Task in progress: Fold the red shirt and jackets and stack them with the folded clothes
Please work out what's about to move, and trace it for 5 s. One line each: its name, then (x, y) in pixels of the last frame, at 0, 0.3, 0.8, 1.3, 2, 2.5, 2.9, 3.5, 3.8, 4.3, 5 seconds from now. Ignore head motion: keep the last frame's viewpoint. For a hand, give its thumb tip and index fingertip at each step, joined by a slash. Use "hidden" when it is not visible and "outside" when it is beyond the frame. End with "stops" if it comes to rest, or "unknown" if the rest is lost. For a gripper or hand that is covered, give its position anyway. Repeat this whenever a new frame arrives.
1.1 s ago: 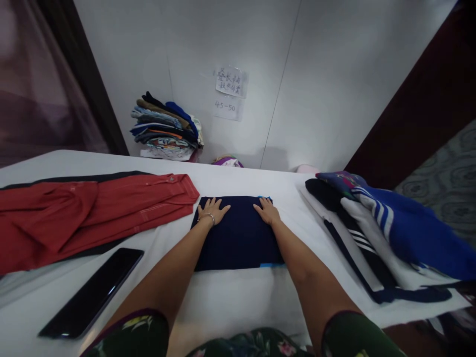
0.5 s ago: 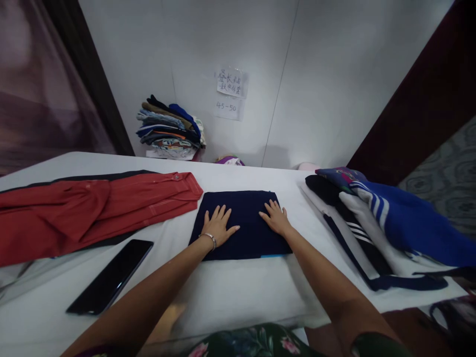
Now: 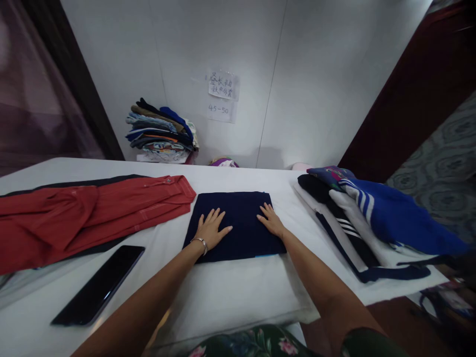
folded navy jacket: (235, 226) (234, 227) (238, 233) (241, 241) (240, 240) (245, 238) (243, 239) (240, 241) (239, 242) (239, 236) (240, 247)
left hand: (230, 227)/(224, 213) (201, 224)/(191, 217) (203, 232)/(198, 227) (223, 213)/(214, 202) (220, 210)/(212, 206) (217, 253)/(208, 236) (206, 250)/(192, 238) (203, 241)/(200, 242) unknown
right hand: (258, 215)/(260, 206) (272, 214)/(278, 208) (272, 221)/(273, 210) (258, 206)/(263, 193) (263, 205)/(266, 199) (282, 236)/(287, 224) (286, 239)/(291, 227) (283, 226)/(277, 226) (287, 227)/(287, 220) (295, 274)/(284, 274) (282, 244)/(275, 241)

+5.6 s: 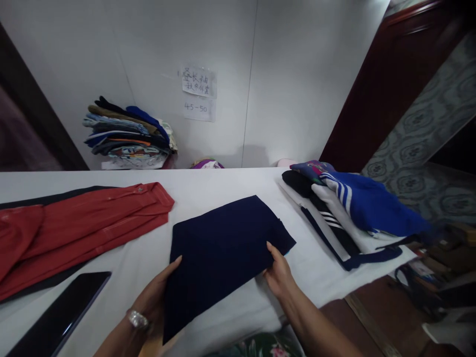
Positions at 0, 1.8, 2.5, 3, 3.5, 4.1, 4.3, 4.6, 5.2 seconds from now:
folded navy jacket: (222, 253) (324, 165) (333, 173) stops
red button-up shirt: (71, 230) (71, 230) (71, 230) (71, 230) (71, 230) outside outside outside (220, 227)
left hand: (185, 259)/(197, 263) (267, 226)/(259, 227) (231, 273)/(228, 271) (191, 271)/(194, 270) (89, 262)/(89, 239) (79, 247)/(81, 244) (66, 227)/(66, 235) (54, 160)/(49, 173) (270, 235)/(266, 233)
right hand: (266, 242)/(262, 240) (342, 163)/(347, 162) (313, 184)/(319, 175) unknown

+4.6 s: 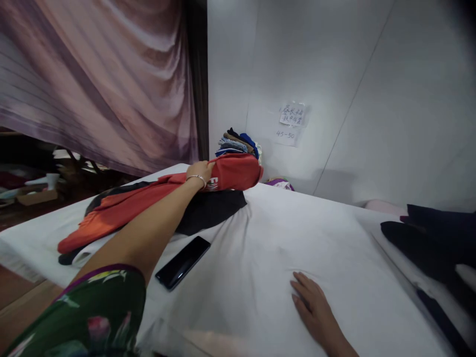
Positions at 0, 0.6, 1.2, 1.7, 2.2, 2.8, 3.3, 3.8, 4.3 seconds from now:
red button-up shirt: (164, 192) (305, 254) (315, 262) (338, 269) (322, 290) (306, 277) (311, 249) (302, 260) (305, 275)
left hand: (216, 162)/(210, 169) (359, 297)/(350, 290) (305, 255)/(324, 253) (298, 239)/(300, 242) outside/(293, 356) (292, 232)/(292, 227) (294, 188)/(290, 184) (257, 232)/(256, 226) (249, 259)/(241, 261)
right hand: (295, 298)/(290, 283) (385, 284)/(373, 281) (384, 283)/(374, 276) (385, 283)/(374, 278) (398, 294)/(387, 288) (380, 296)/(381, 293) (375, 290)/(374, 286) (372, 292)/(375, 287) (386, 307)/(395, 296)

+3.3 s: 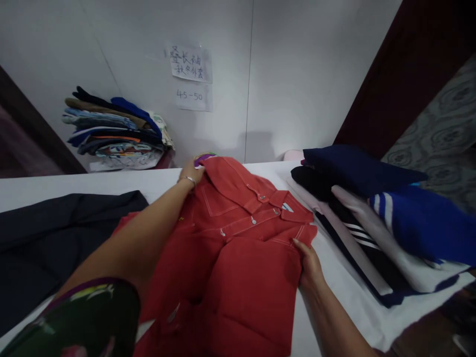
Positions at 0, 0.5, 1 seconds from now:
red button-up shirt: (223, 250) (220, 261) (212, 277)
left hand: (204, 168)/(200, 165) (168, 248)/(168, 238) (134, 322)/(124, 332)
right hand: (292, 240)/(292, 234) (291, 243)/(293, 235) (300, 253)/(305, 236)

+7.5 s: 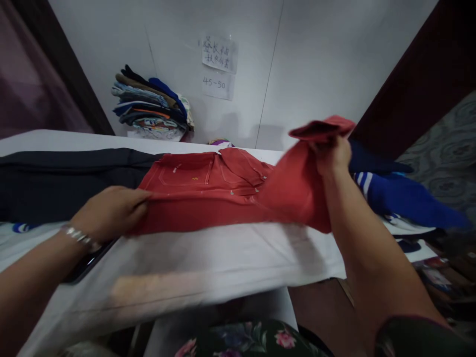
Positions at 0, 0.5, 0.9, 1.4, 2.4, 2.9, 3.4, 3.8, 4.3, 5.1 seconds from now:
red button-up shirt: (231, 193) (219, 193) (216, 192) (218, 197) (223, 203) (224, 203) (226, 198) (232, 196) (228, 198) (215, 207)
left hand: (147, 204)/(154, 201) (145, 208)/(134, 201) (146, 206)/(133, 202) (133, 211)/(129, 200) (140, 213)/(142, 213) (229, 181)/(229, 181) (261, 164)/(255, 164) (264, 144)/(265, 146) (208, 169)/(211, 173) (211, 233)/(208, 221)

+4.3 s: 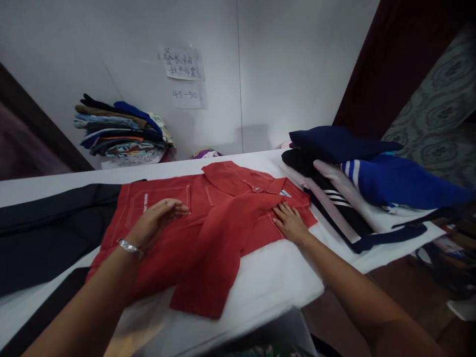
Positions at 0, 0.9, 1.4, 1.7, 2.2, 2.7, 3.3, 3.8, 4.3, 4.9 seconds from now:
red button-up shirt: (207, 223) (195, 236) (193, 234) (192, 233) (195, 232) (201, 231) (202, 228) (209, 226) (194, 232) (190, 225)
left hand: (171, 200)/(178, 201) (187, 276)/(187, 258) (150, 249)/(149, 238) (140, 253)/(145, 243) (145, 242)/(147, 245) (228, 199)/(223, 207) (219, 202)/(214, 208) (176, 218)/(170, 223) (185, 228)/(184, 219) (191, 241)/(192, 223)
right hand: (273, 220)/(272, 208) (280, 216)/(283, 204) (293, 214)/(292, 203) (296, 219)/(290, 218) (297, 220)/(288, 218) (284, 223)/(283, 218) (287, 219)/(290, 218) (290, 217)/(297, 222) (299, 207)/(299, 216) (265, 229)/(268, 210)

